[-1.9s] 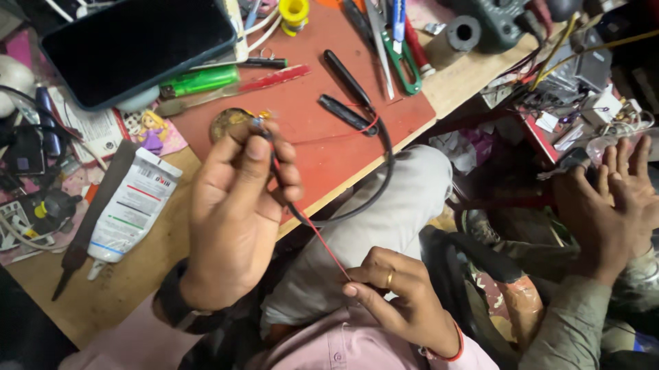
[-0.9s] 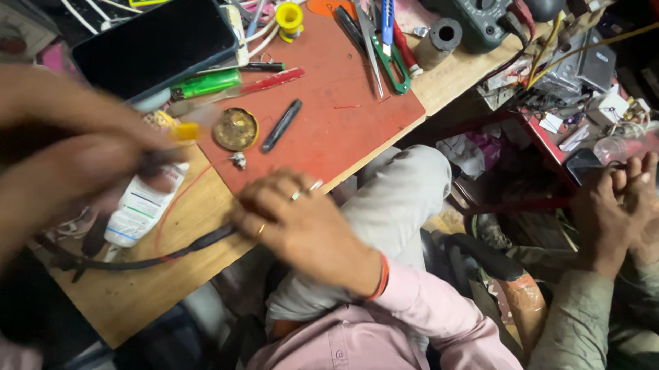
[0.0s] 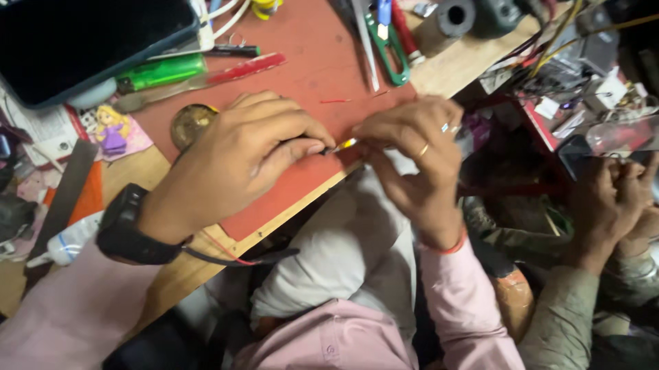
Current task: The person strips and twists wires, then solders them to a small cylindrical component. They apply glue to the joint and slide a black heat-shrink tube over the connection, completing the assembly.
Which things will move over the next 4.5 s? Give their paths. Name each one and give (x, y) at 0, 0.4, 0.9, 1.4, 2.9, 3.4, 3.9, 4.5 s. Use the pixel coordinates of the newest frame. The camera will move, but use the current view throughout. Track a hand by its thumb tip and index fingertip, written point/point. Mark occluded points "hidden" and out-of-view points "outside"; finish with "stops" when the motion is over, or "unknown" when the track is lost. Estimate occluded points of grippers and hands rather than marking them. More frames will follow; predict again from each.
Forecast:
black neckband cable with red wire: (206, 257) (168, 161) (175, 145) (177, 146) (174, 144) (174, 148) (168, 152) (168, 155)
small silver battery with yellow tape: (349, 143) (347, 117) (341, 109) (335, 116) (324, 114) (332, 108) (333, 113) (331, 116)
left hand: (312, 152)/(318, 142) (292, 147)/(312, 124) (316, 162)/(325, 131) (297, 144)/(308, 120) (309, 142)/(308, 127) (303, 142)/(304, 126) (305, 155)/(309, 135) (306, 152)/(306, 134)
right hand: (361, 147)/(361, 129) (359, 141)/(353, 123) (348, 135)/(334, 110) (347, 127)/(340, 103) (344, 117)/(340, 100) (329, 144)/(325, 124) (346, 152)/(354, 134) (322, 154)/(329, 140)

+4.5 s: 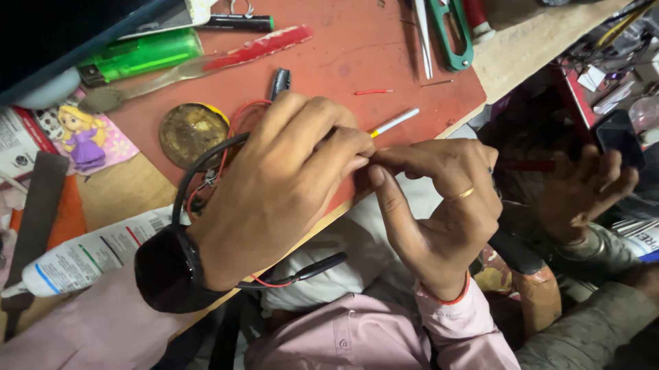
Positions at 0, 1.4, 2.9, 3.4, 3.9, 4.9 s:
black neckband cable with red wire: (186, 180) (183, 182) (183, 165) (184, 165) (183, 159) (184, 154)
small silver battery with yellow tape: (395, 122) (394, 124) (397, 120) (397, 122) (396, 116) (393, 109)
left hand: (359, 167)/(361, 146) (357, 164)/(360, 147) (361, 174)/(368, 150) (364, 175)/(370, 157) (365, 170)/(373, 144) (362, 170)/(369, 139)

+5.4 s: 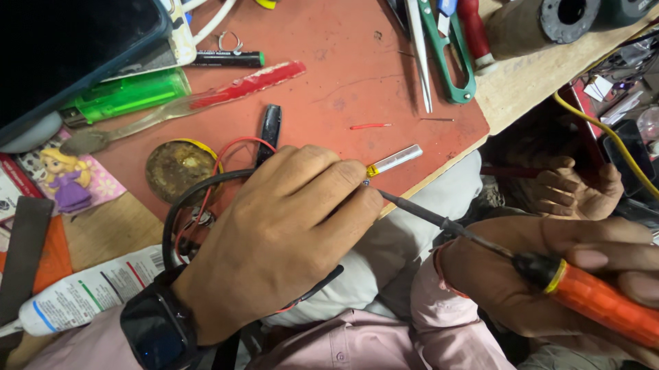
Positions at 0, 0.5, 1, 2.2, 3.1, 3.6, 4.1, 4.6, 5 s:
black neckband cable with red wire: (177, 206) (175, 207) (175, 208) (177, 208) (231, 318) stops
orange and yellow soldering iron: (554, 275) (545, 270) (548, 275) (638, 260) outside outside (646, 289) (622, 279) (627, 282)
metal tweezers: (420, 53) (420, 53) (420, 53) (420, 53) (420, 53) (367, 50) (260, 239) (271, 234) (273, 233)
left hand: (370, 225)/(374, 196) (361, 229)/(374, 198) (362, 229)/(373, 203) (353, 236)/(368, 210) (484, 110)/(469, 66) (402, 124)/(394, 87) (346, 292)/(362, 272) (334, 263)/(348, 241) (337, 258)/(347, 239)
right hand: (592, 321)/(640, 327) (593, 311)/(654, 325) (596, 319)/(644, 330) outside outside outside (639, 338)/outside (618, 330)/(636, 299) (625, 334)/(630, 290)

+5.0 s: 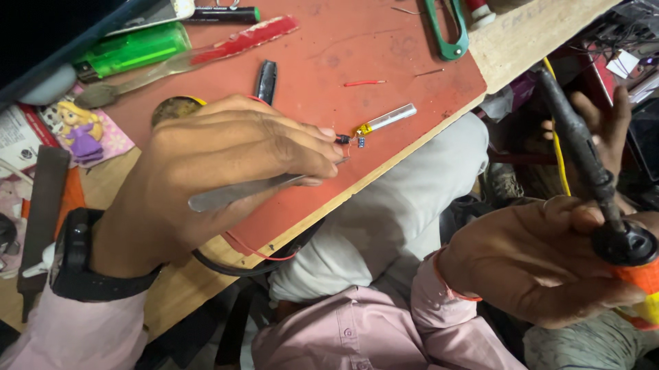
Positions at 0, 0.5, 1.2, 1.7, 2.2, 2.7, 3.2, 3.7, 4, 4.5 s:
orange and yellow soldering iron: (618, 238) (617, 240) (616, 226) (620, 222) (586, 213) (547, 214) (542, 217) (557, 238) (541, 225) (537, 218)
metal tweezers: (263, 185) (280, 169) (294, 175) (293, 182) (285, 181) (289, 188) (291, 191) (289, 190) (297, 184) (302, 179)
left hand: (307, 186)/(315, 166) (331, 168)/(329, 155) (343, 160)/(341, 141) (340, 160)/(341, 133) (343, 164)/(343, 135) (341, 161)/(342, 140) (339, 164)/(341, 144) (336, 167)/(341, 146) (332, 162)/(338, 148) (341, 158)/(341, 138)
right hand: (613, 290)/(621, 247) (613, 293)/(624, 253) (624, 280)/(636, 238) (629, 269)/(647, 237) (643, 260)/(607, 202) (615, 257)/outside (608, 257)/outside (639, 295)/outside (612, 278)/outside (599, 265)/outside

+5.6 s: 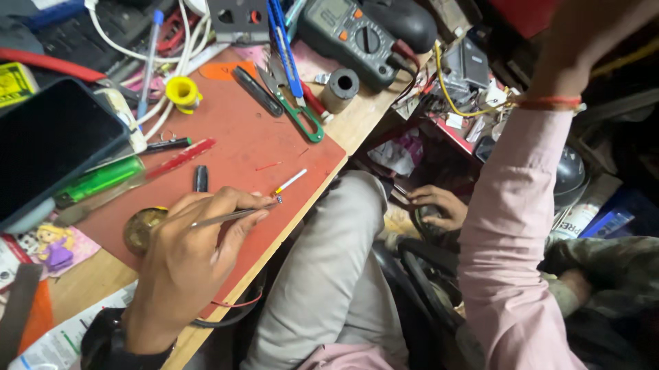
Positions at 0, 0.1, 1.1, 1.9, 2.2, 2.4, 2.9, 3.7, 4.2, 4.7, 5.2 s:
black neckband cable with red wire: (229, 320) (229, 320) (233, 317) (249, 217) (254, 222) (255, 226) (256, 230) (246, 236) (245, 238) (248, 235) (254, 237)
small silver battery with yellow tape: (291, 181) (291, 181) (296, 179) (319, 190) (317, 199) (314, 201) (309, 212) (313, 212) (307, 209) (287, 205) (263, 200)
metal tweezers: (232, 216) (233, 212) (225, 222) (238, 111) stops
left hand: (256, 215)/(258, 203) (255, 217)/(258, 201) (265, 225)/(246, 202) (259, 244)/(258, 213) (272, 232)/(261, 214) (276, 233)/(263, 214) (269, 232)/(265, 217) (268, 231)/(259, 215) (266, 231)/(257, 214) (267, 227)/(261, 213) (259, 236)/(261, 212)
right hand: outside outside (297, 211)/(284, 195) (280, 221)/(292, 197) (284, 226)/(298, 200) (289, 225)/(299, 204) (291, 234)/(308, 210) (308, 223)/(314, 217) (303, 223)/(306, 217) (289, 232)/(298, 212) (280, 230)/(292, 214)

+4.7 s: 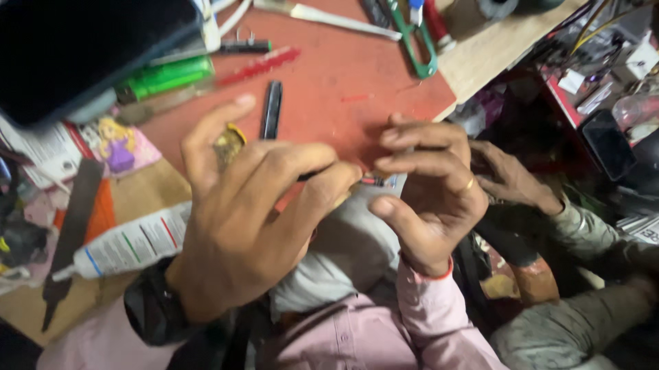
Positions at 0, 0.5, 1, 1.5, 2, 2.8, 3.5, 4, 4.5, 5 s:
black neckband cable with red wire: (307, 177) (311, 180) (238, 308) (185, 340) (194, 321) (164, 232) (169, 97) (235, 79) (185, 104) (178, 104)
small silver battery with yellow tape: (369, 161) (346, 157) (315, 151) (250, 162) (252, 142) (203, 138) (301, 160) (316, 227) (322, 217) (326, 214)
black oblong plastic casing: (271, 110) (271, 110) (271, 110) (258, 167) (339, 147) (350, 141) (378, 147) (342, 166) (324, 185) (323, 179)
left hand: (351, 184)/(351, 168) (339, 192)/(350, 166) (253, 181)/(253, 177) (132, 179)/(148, 172) (146, 167)/(171, 141) (82, 141)/(112, 119) (264, 166)/(209, 155) (292, 198)/(261, 124) (291, 196)/(234, 123) (283, 183)/(223, 148)
right hand: (371, 194)/(384, 171) (357, 186)/(374, 170) (416, 159)/(443, 125) (288, 174)/(261, 151) (373, 139)/(365, 121) (382, 137)/(377, 122) (381, 181)/(395, 171) (359, 170)/(357, 154) (336, 189)/(333, 172) (340, 191)/(339, 170)

